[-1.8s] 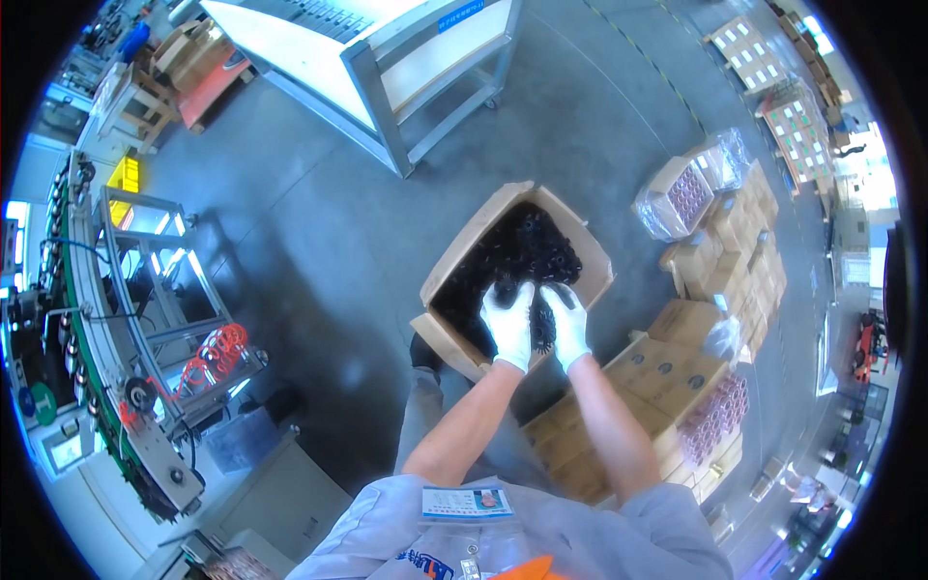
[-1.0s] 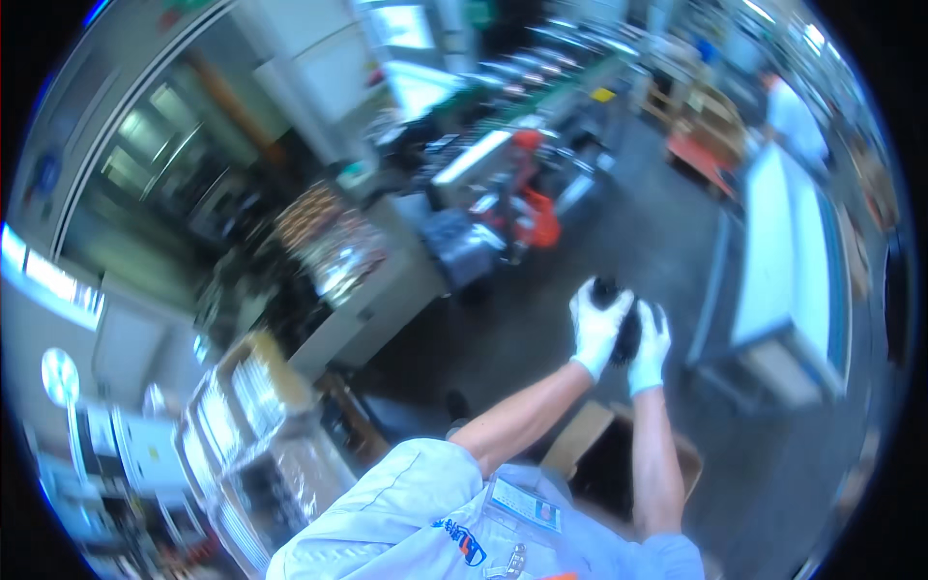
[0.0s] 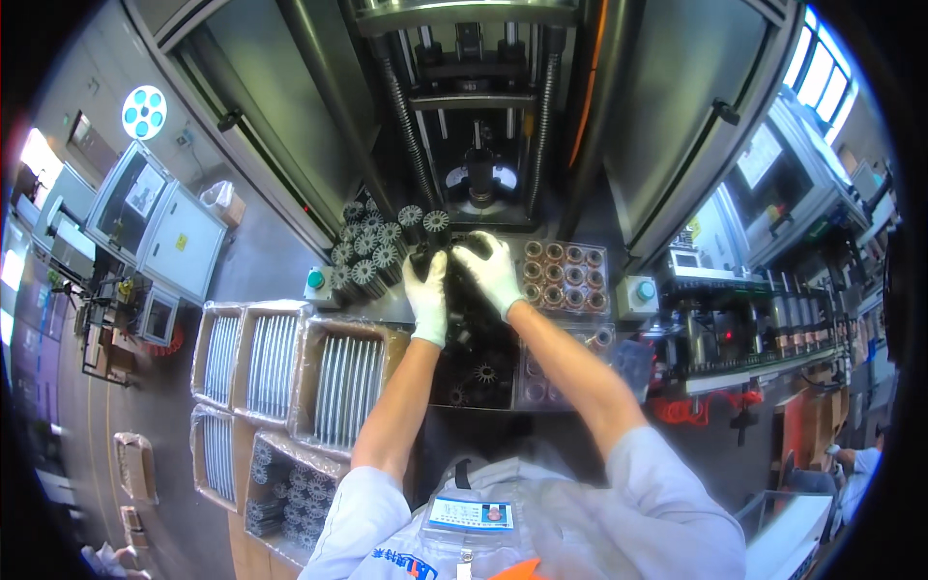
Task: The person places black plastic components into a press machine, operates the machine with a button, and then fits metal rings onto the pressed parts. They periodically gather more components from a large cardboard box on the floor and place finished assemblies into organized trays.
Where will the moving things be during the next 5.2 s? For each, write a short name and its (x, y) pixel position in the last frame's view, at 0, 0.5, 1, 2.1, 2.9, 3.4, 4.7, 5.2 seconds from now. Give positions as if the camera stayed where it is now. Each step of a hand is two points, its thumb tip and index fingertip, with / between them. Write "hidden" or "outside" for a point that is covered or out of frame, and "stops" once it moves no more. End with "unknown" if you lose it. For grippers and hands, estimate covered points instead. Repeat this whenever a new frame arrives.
empty clear plastic tray: (583, 365) (583, 365) (583, 365) (604, 451) (620, 365) (619, 362) hidden (625, 371)
copper commutator ring: hidden hidden hidden (573, 273) (513, 301) (490, 321) (371, 329) (468, 187)
rotor assembly with shaft: (480, 170) (480, 170) (480, 170) hidden hidden hidden (475, 141) (663, 309)
left hand: (440, 255)/(421, 248) (439, 294)/(411, 261) (433, 326)/(426, 267) (574, 276)/(567, 279) (512, 302)/(507, 307) (490, 324)/(483, 329) (367, 334)/(370, 340) (470, 194)/(469, 191)
right hand: (456, 253)/(474, 235) (473, 300)/(478, 257) (489, 274)/(491, 252) (628, 451)/(624, 442) (614, 397)/(620, 408) (596, 369)/(606, 354) (458, 155)/(478, 145) (646, 325)/(666, 311)

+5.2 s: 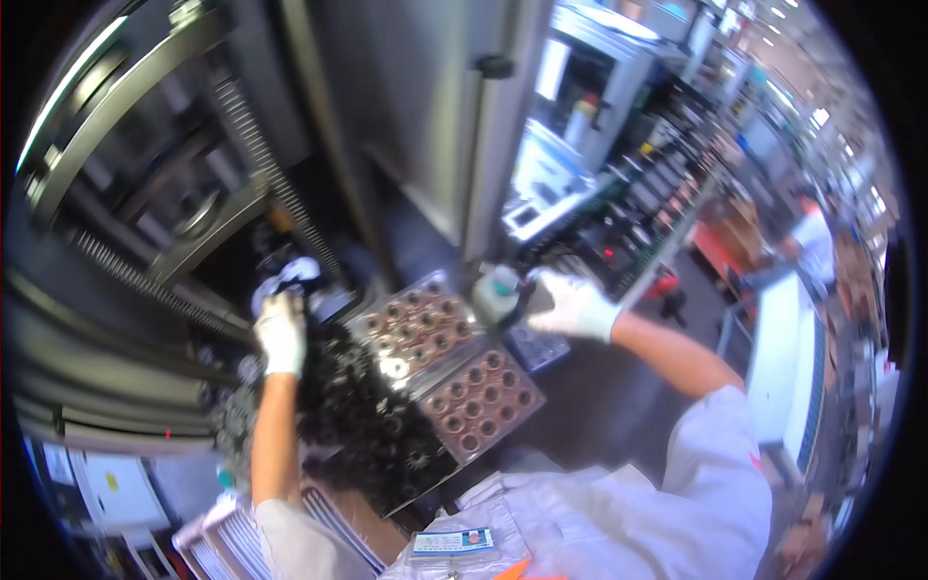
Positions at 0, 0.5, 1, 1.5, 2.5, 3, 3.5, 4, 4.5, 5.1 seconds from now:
rotor assembly with shaft: (539, 297) (633, 199) hidden hidden hidden hidden hidden hidden hidden hidden
black plastic end cap: hidden hidden hidden hidden (314, 451) (295, 305) (278, 257) (270, 276) hidden hidden
slotted steel rotor core: hidden hidden hidden hidden (256, 451) (265, 454) (265, 431) (236, 278) (276, 257) (280, 275)
black plastic end cap: hidden hidden hidden hidden hidden hidden hidden hidden (376, 390) (401, 375)
left hand: (293, 302)/(290, 300) (287, 298)/(281, 292) (318, 288)/(295, 294) (314, 306)/(302, 288) (279, 454)/(262, 437) (281, 469)/(264, 464) (280, 452)/(257, 454) (260, 288)/(237, 282) (273, 261)/(261, 245) (287, 425)/(277, 429)
right hand: (532, 322)/(543, 291) (619, 215)/(631, 194) (634, 214)/(643, 187) (477, 367)/(462, 344) (338, 445)/(319, 443) (306, 293)/(293, 282) (288, 240)/(278, 228) (363, 382)/(335, 367) (389, 390)/(380, 386) (410, 381)/(390, 369)

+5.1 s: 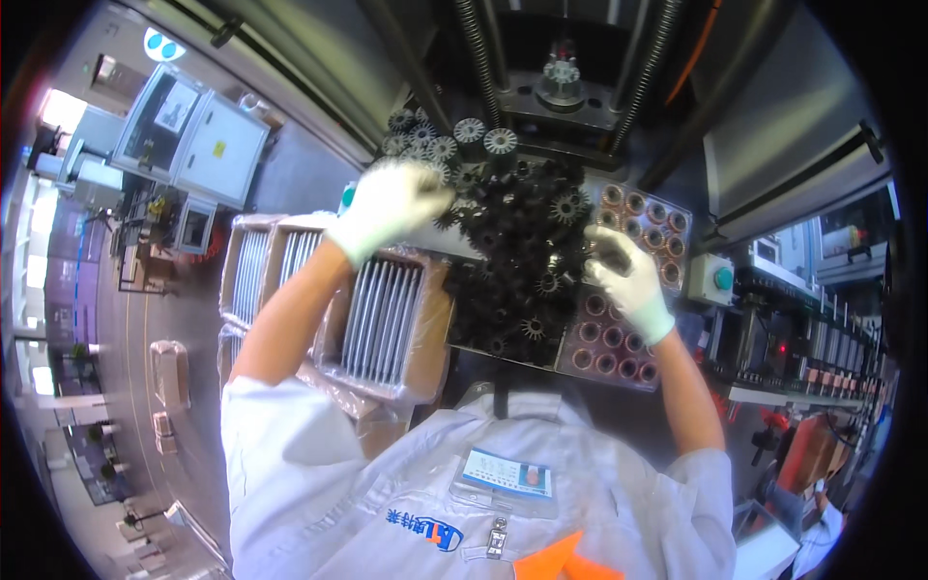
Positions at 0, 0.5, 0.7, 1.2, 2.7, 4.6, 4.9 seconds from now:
black plastic end cap: (596, 252) (565, 87) (561, 64) (558, 65) (567, 77) hidden hidden
steel shaft: hidden (401, 300) (382, 321) (399, 211) hidden hidden hidden
left hand: (448, 203)/(432, 199) (406, 291)/(404, 270) (398, 320)/(398, 308) (418, 241)/(412, 211) (576, 310)/(580, 285) (546, 360)/(552, 353) (558, 345)/(562, 338)
right hand: (595, 265)/(587, 239) (575, 94)/(563, 75) (580, 64)/(572, 48) (582, 82)/(559, 62) (690, 301)/(696, 272) (633, 391)/(630, 382) (630, 389)/(631, 376)

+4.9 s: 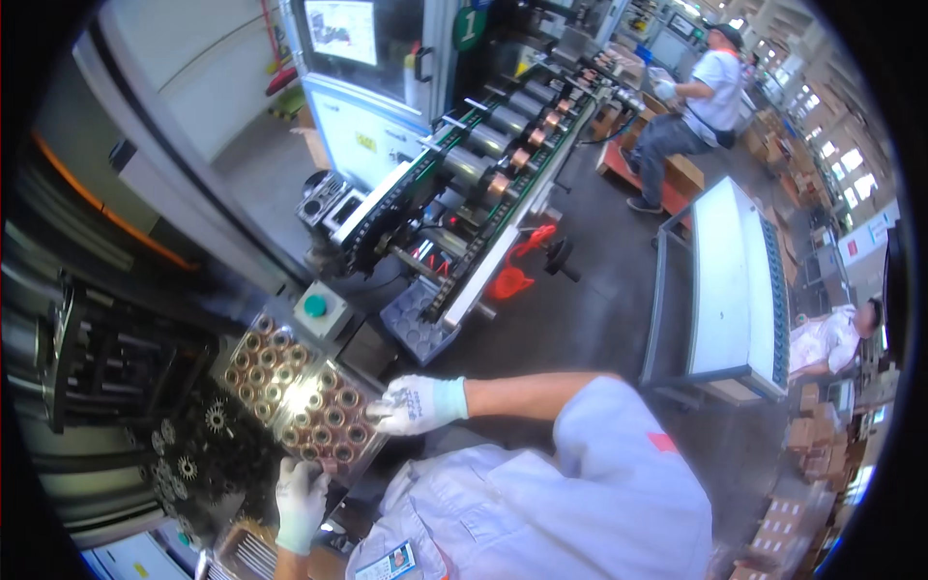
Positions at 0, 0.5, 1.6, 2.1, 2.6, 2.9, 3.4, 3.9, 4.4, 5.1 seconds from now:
copper commutator ring: (328, 465) (313, 458) (271, 565) (282, 557) (249, 550) (254, 550) (247, 533) (158, 401) (162, 365) (163, 364)
rotor assembly with shaft: hidden hidden hidden hidden hidden hidden (142, 342) (265, 396) (455, 172) hidden
left hand: (323, 479)/(317, 475) (307, 459)/(312, 443) (278, 566)/(276, 551) (291, 558)/(294, 548) (258, 553)/(260, 547) (262, 553)/(264, 544) (252, 534)/(255, 529) (164, 398)/(161, 399) (168, 369)/(164, 367) (182, 364)/(167, 355)
right hand: (396, 431)/(383, 426) (340, 465)/(312, 443) (253, 538)/(233, 535) (219, 497)/(217, 489) (170, 393)/(161, 350) (155, 377)/(153, 329) (131, 363)/(138, 327) (274, 433)/(267, 379) (439, 193)/(462, 166) (414, 224)/(399, 193)

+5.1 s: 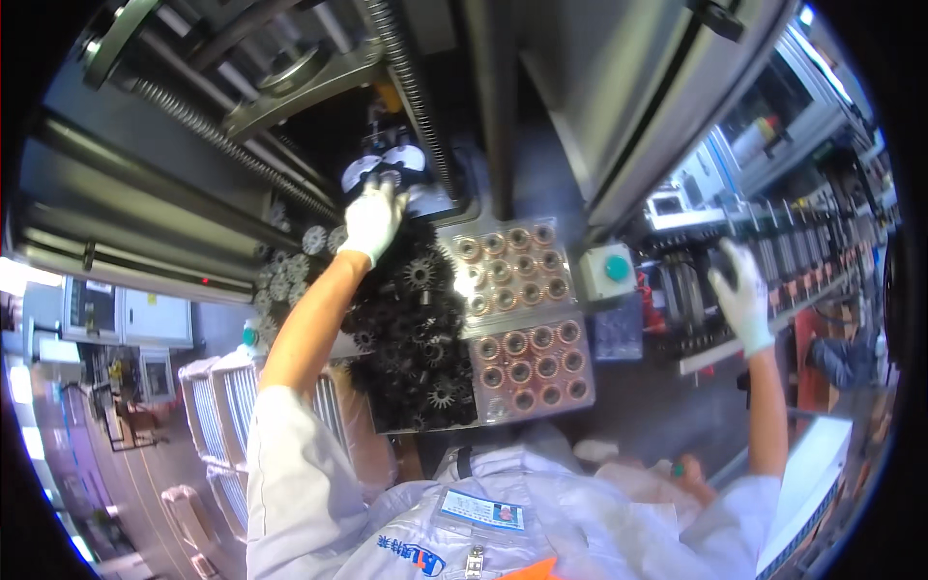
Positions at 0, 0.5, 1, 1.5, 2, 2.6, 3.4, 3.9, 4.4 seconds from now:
black plastic end cap: hidden hidden hidden (362, 348) (342, 142) (364, 150) hidden hidden hidden
slotted steel rotor core: hidden hidden (275, 330) (269, 332) (283, 340) (320, 170) (367, 156) stops
black plastic end cap: hidden hidden hidden hidden hidden hidden hidden (344, 379) (355, 269)
left hand: (405, 197)/(392, 176) (385, 201)/(383, 193) (259, 346)/(255, 325) (285, 347)/(271, 325) (288, 363)/(267, 355) (324, 191)/(299, 183) (367, 172)/(356, 141) (333, 395)/(326, 380) (346, 442)/(350, 432)
right hand: (716, 275)/(726, 243) (474, 371)/(464, 339) (358, 379)/(359, 373) (373, 354)/(359, 340) (355, 134)/(345, 117) (389, 159)/(389, 130) (367, 386)/(365, 382) (359, 386)/(360, 382) (360, 279)/(352, 263)

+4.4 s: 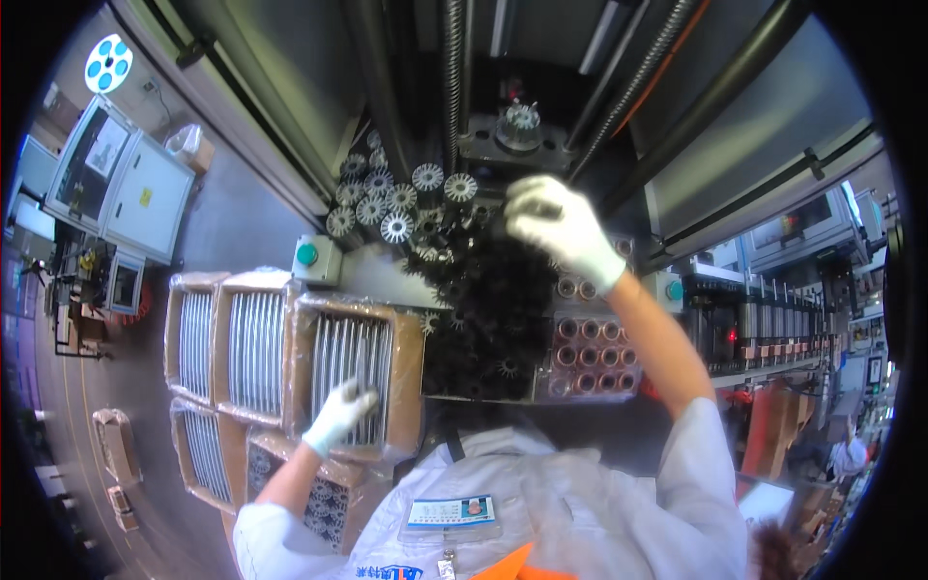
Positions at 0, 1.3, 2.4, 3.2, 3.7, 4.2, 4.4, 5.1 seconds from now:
black plastic end cap: (528, 212) hidden (542, 121) hidden hidden hidden hidden hidden
copper commutator ring: hidden hidden (568, 381) (591, 378) (355, 532) (332, 530) stops
pair of slotted steel rotor cores: hidden hidden hidden hidden (259, 491) (266, 462) (258, 483) (361, 254)
left hand: (374, 398)/(375, 388) (551, 52)/(537, 63) (566, 390)/(574, 369) (594, 388)/(581, 374) (368, 540)/(357, 532) (342, 534)/(334, 533) stops
right hand: (515, 224)/(510, 207) (612, 282)/(609, 258) (658, 310)/(653, 296) (635, 336)/(628, 317) (307, 499)/(277, 488) (283, 475)/(270, 464) (279, 498)/(262, 483) (355, 283)/(351, 252)

